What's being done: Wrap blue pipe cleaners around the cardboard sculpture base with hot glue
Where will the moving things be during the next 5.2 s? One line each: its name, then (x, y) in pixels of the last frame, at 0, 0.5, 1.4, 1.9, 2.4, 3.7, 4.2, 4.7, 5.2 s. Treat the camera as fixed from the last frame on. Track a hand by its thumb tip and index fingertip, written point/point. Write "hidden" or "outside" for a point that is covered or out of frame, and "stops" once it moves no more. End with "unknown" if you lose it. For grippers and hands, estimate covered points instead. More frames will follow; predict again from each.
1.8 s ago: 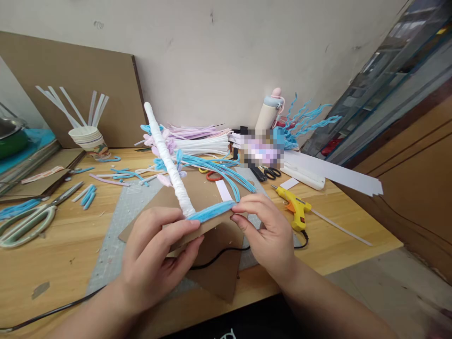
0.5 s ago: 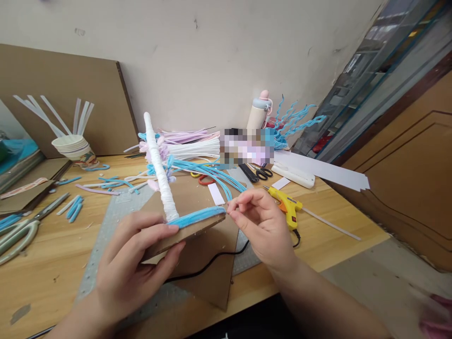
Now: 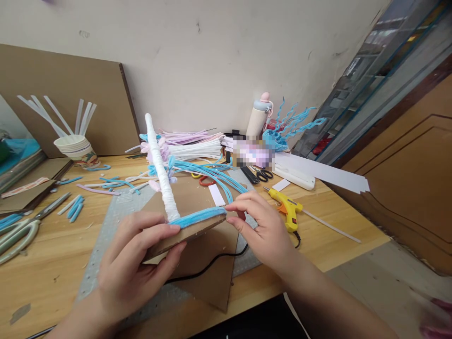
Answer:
round cardboard sculpture base with blue covering and white post: (192, 227) (192, 226) (192, 226) (191, 227) (193, 230) (186, 221) (183, 219) (192, 224) (194, 236)
left hand: (174, 238)/(178, 229) (176, 237)/(179, 229) (175, 237)/(178, 227) (176, 237)/(178, 229) (177, 241)/(179, 235) (172, 233)/(173, 222) (167, 229)/(167, 216) (176, 237)/(182, 226) (181, 249)/(187, 256)
right hand: (229, 217)/(225, 210) (228, 210)/(226, 217) (243, 198)/(243, 207) (224, 218)/(223, 221) (231, 220)/(232, 230) (244, 200)/(262, 207) (246, 204)/(247, 204) (260, 198)/(267, 214) (230, 243)/(221, 227)

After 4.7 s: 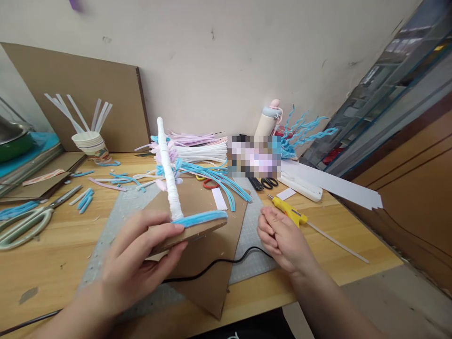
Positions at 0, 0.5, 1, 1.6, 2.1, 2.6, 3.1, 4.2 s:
round cardboard sculpture base with blue covering and white post: (192, 227) (194, 239) (190, 247) (207, 255) (186, 270) (182, 264) (189, 236) (178, 229)
left hand: (177, 237)/(182, 228) (180, 250)/(185, 258) (185, 260)/(179, 268) (174, 281)/(172, 233) (140, 284)/(163, 270) (166, 266)/(161, 249) (195, 242)/(195, 224) (151, 240)/(149, 221)
right hand: (262, 206)/(269, 223) (228, 249)/(220, 232) (203, 278)/(190, 261) (241, 250)/(227, 243) (214, 275)/(204, 240) (213, 274)/(213, 250) (209, 235)/(196, 235) (230, 231)/(212, 204)

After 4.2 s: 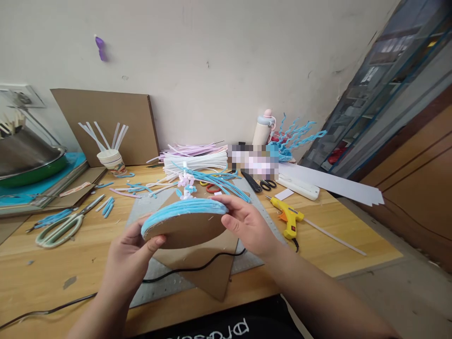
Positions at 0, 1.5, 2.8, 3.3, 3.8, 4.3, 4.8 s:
round cardboard sculpture base with blue covering and white post: (185, 221) (186, 232) (183, 205) (186, 205) (183, 210) (187, 215) (186, 214)
yellow hot glue gun: (290, 215) (290, 215) (290, 215) (290, 215) (291, 217) (293, 223) (241, 228)
blue pipe cleaner: hidden hidden (254, 131) (203, 233) (205, 223) stops
left hand: (164, 231)/(162, 218) (181, 235)/(187, 233) (184, 203)/(182, 195) (188, 200)/(187, 191) (181, 213)/(179, 203) (182, 218)/(181, 208) (182, 219)/(182, 207)
right hand: (221, 218)/(209, 200) (239, 203)/(231, 207) (257, 213)/(254, 224) (227, 211)/(232, 217) unknown

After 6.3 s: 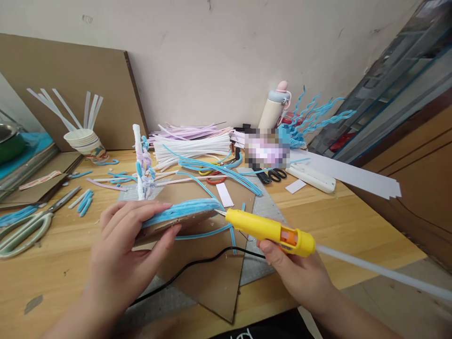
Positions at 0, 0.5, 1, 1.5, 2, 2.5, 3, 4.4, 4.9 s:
yellow hot glue gun: (274, 232) (270, 229) (283, 213) (278, 203) (294, 214) stops
blue pipe cleaner: (210, 233) (210, 233) (210, 233) (210, 233) (221, 233) (178, 159) (79, 320) (176, 308) (165, 302)
left hand: (173, 224)/(170, 210) (171, 222)/(169, 208) (169, 221)/(166, 206) (167, 218)/(164, 205) (167, 217)/(162, 205) (165, 217)/(162, 203) (168, 222)/(171, 206) (172, 226)/(176, 212) (172, 228)/(178, 215)
right hand: (255, 238)/(257, 245) (254, 233)/(254, 241) (271, 218)/(273, 227) (274, 210)/(272, 217) (275, 214)/(278, 220) (229, 228)/(221, 232) (228, 233)/(210, 235) (228, 226)/(218, 229) (223, 221)/(210, 224)

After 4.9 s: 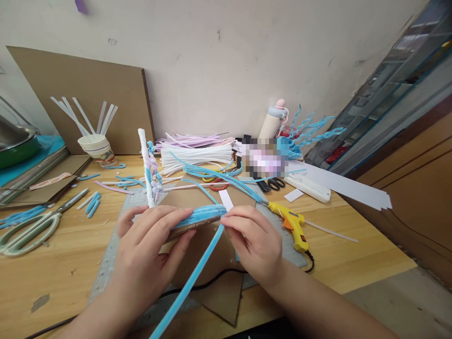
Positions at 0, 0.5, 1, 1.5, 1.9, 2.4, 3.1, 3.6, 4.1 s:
round cardboard sculpture base with blue covering and white post: (189, 220) (190, 219) (191, 217) (190, 217) (190, 216) (189, 219) (191, 229) stops
blue pipe cleaner: (192, 280) (182, 269) (185, 266) (185, 265) (187, 266) (191, 264) (189, 241) (189, 239) (190, 237)
left hand: (183, 228)/(191, 215) (183, 228)/(190, 214) (182, 226)/(188, 213) (182, 227)/(188, 213) (182, 226)/(188, 214) (178, 232)/(184, 217) (181, 247)/(185, 246) (182, 244)/(184, 245) (180, 240)/(179, 247)
right hand: (230, 222)/(219, 224) (226, 215)/(227, 215) (224, 212)/(228, 212) (229, 215)/(226, 217) (225, 213)/(228, 211) (220, 217)/(215, 204) (219, 227)/(214, 215) stops

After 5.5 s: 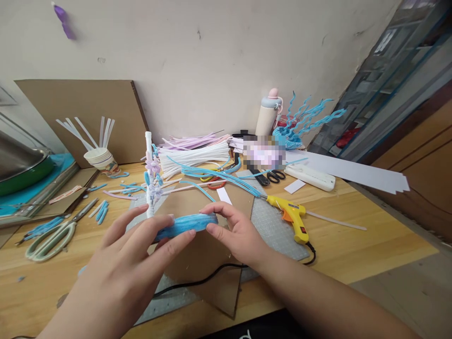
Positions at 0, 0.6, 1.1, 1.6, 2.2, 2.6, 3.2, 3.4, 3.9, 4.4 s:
round cardboard sculpture base with blue covering and white post: (184, 226) (181, 231) (182, 231) (183, 231) (185, 230) (187, 230) (185, 229) (180, 222) (175, 231) (181, 241)
blue pipe cleaner: (173, 233) (170, 240) (169, 240) (169, 239) (181, 238) (178, 239) (176, 235) (112, 233) (124, 254) (109, 252)
left hand: (156, 248)/(192, 234) (159, 251)/(193, 238) (158, 251)/(191, 239) (159, 249)/(191, 241) (169, 243)/(176, 239) (176, 243)/(185, 238) (174, 240)/(185, 222) (152, 260)/(145, 249) (190, 247)/(139, 228) (193, 243)/(147, 220)
right hand: (206, 226)/(203, 215) (197, 230)/(192, 221) (205, 230)/(195, 218) (206, 223)/(195, 221) (197, 234)/(191, 222) (190, 233)/(187, 224) (193, 228)/(193, 219) (196, 221)/(197, 215) (188, 233)/(188, 226) (207, 227)/(184, 235)

